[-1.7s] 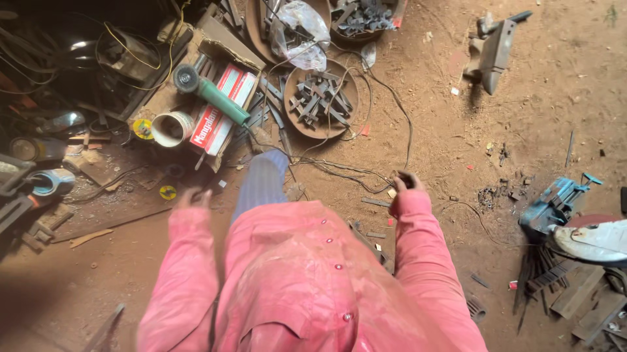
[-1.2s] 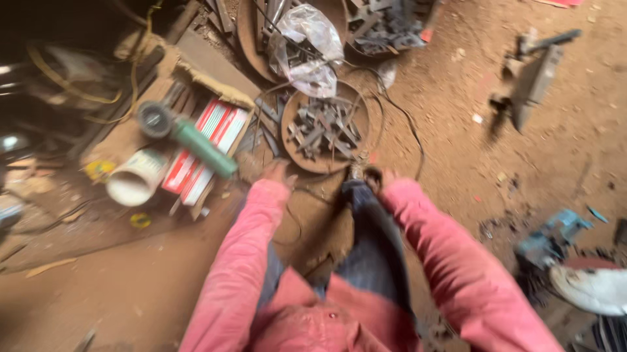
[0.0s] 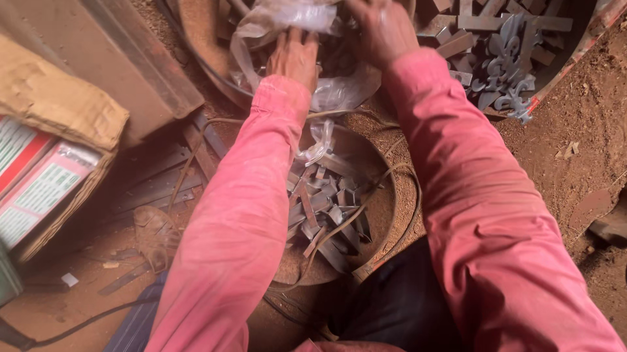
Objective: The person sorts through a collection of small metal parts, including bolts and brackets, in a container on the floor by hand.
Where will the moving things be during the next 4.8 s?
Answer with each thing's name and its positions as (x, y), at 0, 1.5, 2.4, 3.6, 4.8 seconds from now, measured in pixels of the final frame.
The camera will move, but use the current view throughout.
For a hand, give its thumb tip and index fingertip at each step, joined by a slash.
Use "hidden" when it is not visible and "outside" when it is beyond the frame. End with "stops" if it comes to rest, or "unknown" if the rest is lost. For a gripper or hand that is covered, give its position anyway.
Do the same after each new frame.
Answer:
clear plastic bag of metal parts: (306, 54) (300, 58) (305, 50) (266, 70) (266, 70)
left hand: (309, 62)/(311, 41) (266, 127)/(263, 120) (294, 55)/(293, 48) (261, 86)/(270, 73) (255, 88)/(248, 65)
right hand: (343, 27)/(349, 16) (334, 58)/(326, 54) (333, 50)/(332, 43) (307, 88)/(313, 79) (306, 92)/(311, 90)

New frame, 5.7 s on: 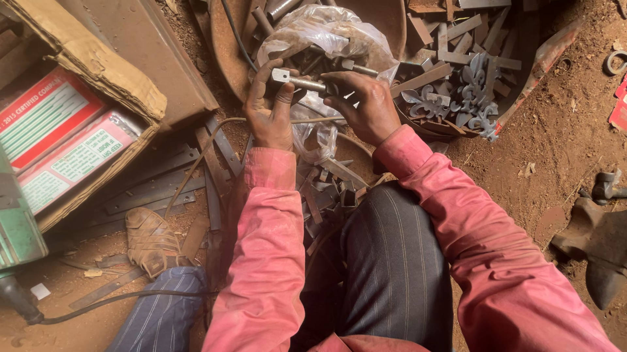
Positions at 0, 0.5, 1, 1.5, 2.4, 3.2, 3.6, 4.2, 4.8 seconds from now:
steel hinge pin with block ends: (302, 82) (300, 85) (295, 122) (252, 114) (285, 139) hidden hidden hidden hidden
steel hinge pin with block ends: hidden hidden hidden hidden (328, 87) (276, 118) (278, 114) (293, 95) (296, 95)
left hand: (292, 84)/(280, 62) (292, 88)/(281, 65) (320, 141)/(275, 102) (271, 127)/(240, 96) (284, 104)/(285, 100) (272, 111)/(280, 108) (276, 113)/(284, 111) (287, 96)/(297, 89) (295, 96)/(300, 97)
right hand: (326, 100)/(324, 74) (331, 90)/(329, 89) (310, 121)/(319, 123) (325, 58)/(331, 60) (337, 96)/(338, 94) (322, 74)/(311, 54) (317, 68)/(315, 52) (306, 119)/(310, 91) (309, 119)/(315, 94)

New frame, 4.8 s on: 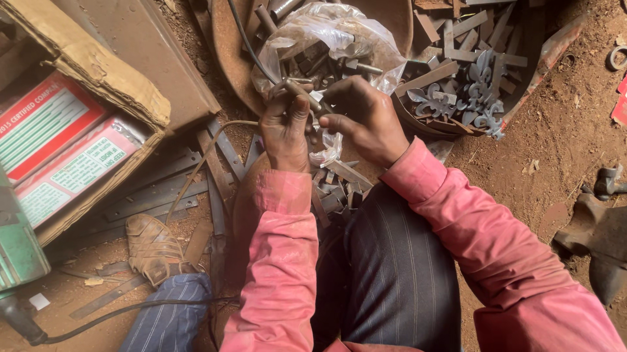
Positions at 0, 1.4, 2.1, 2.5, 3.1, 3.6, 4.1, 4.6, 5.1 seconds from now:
steel hinge pin with block ends: hidden hidden hidden hidden hidden (338, 113) (329, 111) (333, 114) (320, 139)
steel hinge pin with block ends: (306, 98) (310, 131) (333, 111) (321, 118) (324, 127) (336, 124) (318, 119) (293, 116) hidden
left hand: (305, 99)/(310, 99) (316, 132)/(320, 126) (346, 117)/(349, 103) (342, 143)/(320, 71) (359, 139)/(337, 105) (331, 127)/(312, 101) (315, 117)/(296, 95) (317, 117)/(302, 95) (324, 129)/(319, 111)
right hand: (320, 122)/(325, 97) (337, 55)/(340, 39) (375, 102)/(360, 78) (334, 156)/(331, 95) (364, 121)/(385, 70) (391, 125)/(367, 83) (359, 127)/(361, 106) (351, 133)/(356, 111) (323, 188)/(320, 108)

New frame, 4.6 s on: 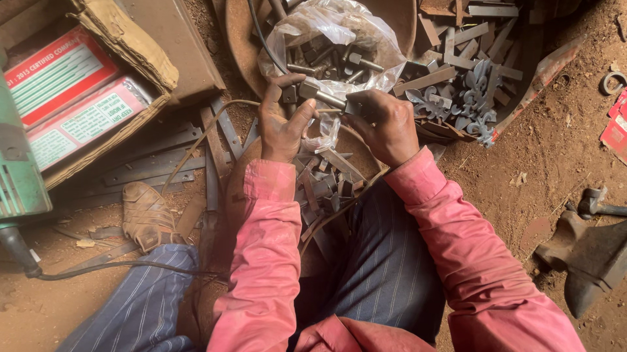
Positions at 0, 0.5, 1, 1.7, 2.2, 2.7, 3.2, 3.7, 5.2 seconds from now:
steel hinge pin with block ends: (328, 97) (314, 118) (238, 66) outside stops
steel hinge pin with block ends: (291, 97) hidden hidden (230, 114) outside outside stops
left hand: (313, 101)/(302, 78) (319, 113)/(317, 97) (198, 102)/(196, 92) (197, 92)/(231, 79) (225, 104)/(220, 101) (237, 106)/(237, 106) (262, 107)/(267, 98) (269, 109)/(274, 101) (285, 106)/(290, 100)
right hand: (344, 118)/(351, 98) (313, 167)/(315, 86) (205, 46)/outside (257, 160)/(200, 87) (169, 15)/outside outside (330, 49)/(318, 36) (329, 60)/(328, 51) (309, 50)/(325, 44)

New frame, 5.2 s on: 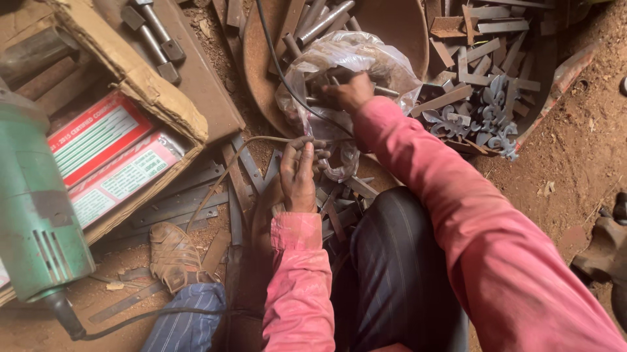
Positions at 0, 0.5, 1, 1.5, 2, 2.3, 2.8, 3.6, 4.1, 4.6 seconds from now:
steel hinge pin with block ends: hidden (331, 119) (330, 143) (341, 143) (348, 147) (302, 132) (298, 117) (329, 139) (309, 152) (257, 140)
left hand: (309, 145)/(312, 139) (332, 127)/(337, 111) (325, 155)/(324, 128) (325, 151)/(338, 134) (340, 168)/(346, 146) (296, 144)/(307, 125) (296, 135)/(303, 126) (321, 142)/(320, 141) (289, 125)/(283, 139) (243, 141)/(237, 127)
right hand: (326, 87)/(340, 79) (338, 132)/(339, 111) (343, 148)/(350, 138) (357, 150)/(359, 142) (363, 140)/(368, 120) (336, 151)/(349, 126) (348, 129)/(344, 108) (350, 124)/(344, 137) (324, 161)/(321, 150) (273, 156)/(267, 148)

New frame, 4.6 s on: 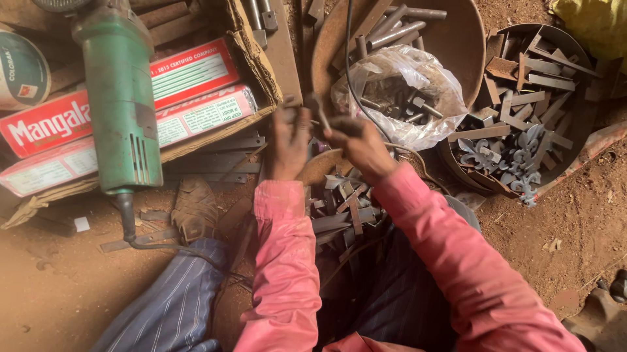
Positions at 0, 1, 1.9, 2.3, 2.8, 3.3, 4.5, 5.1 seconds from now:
steel hinge pin with block ends: (315, 115) (279, 73) stops
left hand: (303, 112)/(299, 100) (269, 129)/(273, 139) (287, 117)/(283, 121) (299, 121)/(289, 120) (294, 101)/(282, 102) (300, 100)/(270, 107) (375, 106)/(377, 99) (372, 93)/(373, 81)
right hand: (326, 133)/(320, 125) (386, 88)/(387, 92) (396, 117)/(401, 120) (411, 115)/(414, 116) (406, 117)/(409, 116) (414, 113)/(416, 116) (398, 97)/(396, 96) (398, 111)/(399, 101)

